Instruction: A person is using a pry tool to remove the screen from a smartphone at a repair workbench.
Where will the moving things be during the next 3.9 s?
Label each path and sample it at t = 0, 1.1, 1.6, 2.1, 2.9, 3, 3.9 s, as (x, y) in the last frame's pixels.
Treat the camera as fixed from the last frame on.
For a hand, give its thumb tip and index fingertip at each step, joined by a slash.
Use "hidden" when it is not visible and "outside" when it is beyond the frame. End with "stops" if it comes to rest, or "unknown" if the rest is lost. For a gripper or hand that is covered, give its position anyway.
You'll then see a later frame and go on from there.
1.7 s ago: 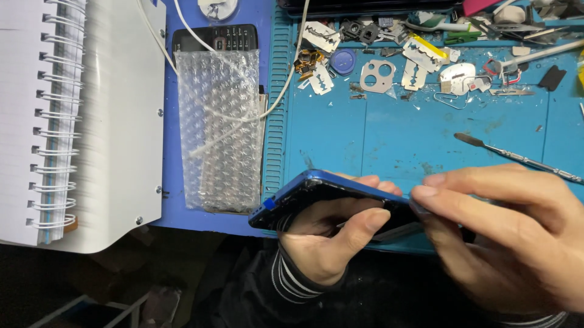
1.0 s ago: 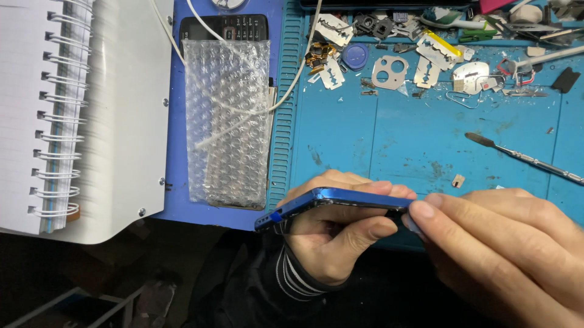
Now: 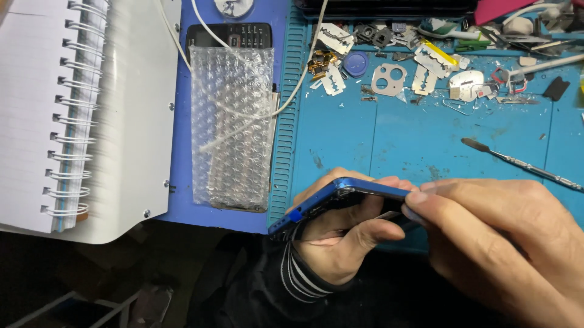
blue smartphone: (361, 206) (366, 206) (366, 209) (367, 209) (370, 211) (365, 209) (373, 211)
small thin pry tool: (412, 213) (429, 213) (433, 212) (433, 214) (433, 221) (419, 215) (434, 215)
left hand: (403, 230)/(387, 194) (409, 229)/(405, 201) (409, 227)/(403, 199) (414, 230)/(405, 197) (417, 230)/(406, 200) (402, 221)/(398, 191) (414, 224)/(409, 199)
right hand: (434, 244)/(429, 199) (418, 209)/(437, 198) (421, 218)/(438, 197) (417, 211)/(439, 206) (423, 214)/(438, 209) (414, 206)/(418, 202) (424, 203)/(442, 206)

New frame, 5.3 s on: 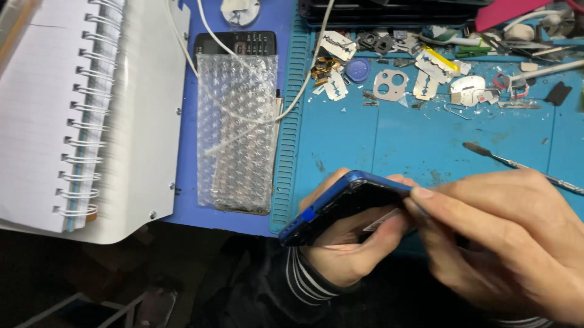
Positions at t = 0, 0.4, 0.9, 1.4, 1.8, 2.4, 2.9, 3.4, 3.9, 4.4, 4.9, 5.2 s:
blue smartphone: (365, 210) (360, 208) (364, 202) (363, 196) (361, 198) (359, 215) (359, 219) (360, 219) (356, 221) (356, 222) (357, 223) (356, 227)
small thin pry tool: (417, 206) (404, 202) (415, 200) (418, 198) (423, 195) (411, 210) (414, 213) (414, 214) (400, 213) (403, 213) (407, 211) (404, 217)
left hand: (401, 218)/(405, 185) (395, 217)/(397, 179) (400, 219)/(404, 177) (399, 219)/(401, 183) (384, 206)/(377, 164) (385, 217)/(373, 181) (387, 216)/(374, 184) (390, 218)/(380, 185) (387, 219)/(374, 180) (384, 222)/(373, 179) (387, 221)/(373, 178) (390, 227)/(377, 183)
right hand: (407, 199)/(424, 194) (406, 205)/(409, 188) (408, 199)/(423, 189) (432, 201)/(428, 185) (415, 187)/(432, 185) (404, 214)/(419, 200) (419, 236)/(414, 202) (424, 228)/(416, 201) (398, 213)/(397, 196) (407, 218)/(402, 198) (411, 213)/(410, 198) (405, 217)/(409, 202)

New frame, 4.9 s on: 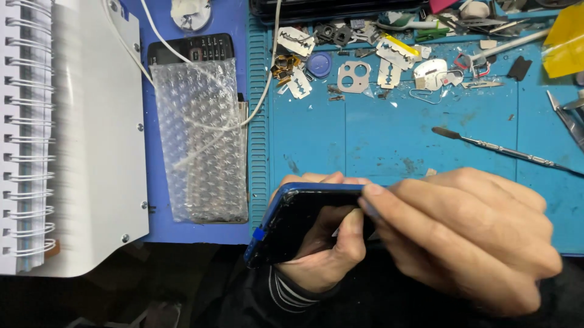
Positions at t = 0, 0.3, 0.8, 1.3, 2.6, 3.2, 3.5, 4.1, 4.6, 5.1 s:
blue smartphone: (324, 223) (323, 228) (322, 225) (319, 221) (317, 222) (327, 218) (324, 214) (340, 206) stops
small thin pry tool: (370, 207) (366, 214) (370, 211) (369, 203) (359, 205) (407, 201) (399, 194) (377, 176) (386, 184) (386, 188)
left hand: (356, 217)/(335, 175) (358, 223)/(339, 181) (356, 221)/(337, 179) (355, 215)/(332, 174) (353, 220)/(329, 177) (351, 214)/(324, 171) (348, 211)/(328, 170) (369, 210)/(345, 162) (367, 210)/(336, 162) (368, 214)/(344, 163)
right hand: (375, 208)/(370, 193) (368, 213)/(368, 198) (372, 211)/(373, 201) (370, 205)/(372, 191) (364, 203)/(361, 192) (409, 194)/(412, 193) (461, 188)/(471, 176) (373, 168)/(390, 168) (382, 177)/(401, 174) (377, 178)/(402, 178)

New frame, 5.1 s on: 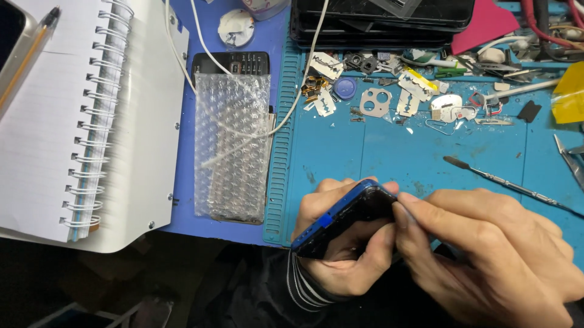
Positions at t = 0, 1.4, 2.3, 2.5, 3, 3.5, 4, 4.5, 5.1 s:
blue smartphone: (358, 221) (362, 227) (370, 228) (369, 228) (365, 225) stops
small thin pry tool: (404, 209) (397, 205) (415, 212) (414, 212) (403, 201) (404, 199) (413, 202) (400, 195) (405, 195)
left hand: (385, 231)/(369, 182) (388, 235)/(370, 190) (393, 233)/(374, 191) (393, 231)/(375, 190) (393, 233)/(374, 188) (393, 233)/(371, 189) (393, 233)/(374, 191) stops
right hand: (396, 199)/(420, 201) (395, 200)/(407, 189) (402, 204)/(424, 199) (407, 212)/(430, 201) (395, 193)/(417, 186) (401, 194)/(420, 185) (408, 194)/(426, 191) (395, 189)/(413, 180) (400, 187)/(415, 179)

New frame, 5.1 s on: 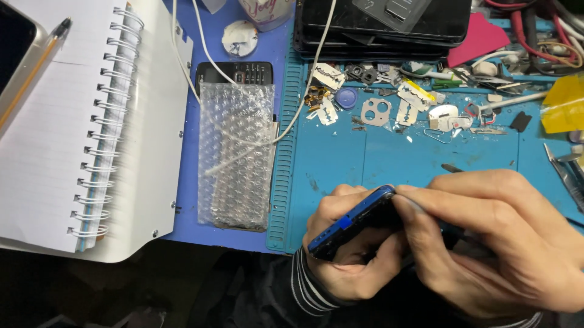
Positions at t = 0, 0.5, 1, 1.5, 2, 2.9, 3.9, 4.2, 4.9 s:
small thin pry tool: (407, 200) (408, 201) (416, 206) (424, 212) (417, 206) (422, 212) (415, 205) (416, 208) (419, 210)
left hand: (393, 238)/(376, 199) (395, 239)/(378, 197) (398, 242)/(388, 193) (401, 237)/(387, 193) (401, 239)/(385, 192) (399, 242)/(402, 196) (400, 239)/(383, 197) (400, 240)/(386, 197) (396, 238)/(381, 197)
right hand: (402, 193)/(417, 185) (405, 199)/(422, 190) (410, 203)/(430, 196) (416, 204)/(438, 202) (411, 201)/(432, 197) (415, 205)/(438, 203) (412, 201)/(430, 193) (414, 204)/(434, 197) (412, 207)/(433, 201)

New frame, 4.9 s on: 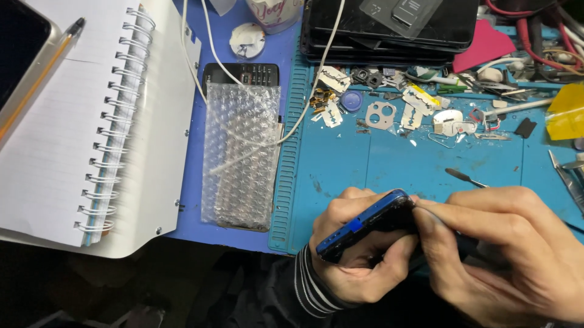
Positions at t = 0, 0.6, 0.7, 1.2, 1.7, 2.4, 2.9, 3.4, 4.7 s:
small thin pry tool: (426, 211) (418, 207) (418, 209) (426, 215) (424, 216) (425, 214) (444, 229) (423, 223) (419, 214)
right hand: (418, 208)/(440, 202) (415, 200)/(434, 194) (415, 197)/(434, 199) (423, 203)/(438, 205) (422, 206)/(437, 207) (420, 211)/(437, 200) (450, 229)/(445, 207) (415, 243)/(417, 203) (420, 214)/(429, 200)

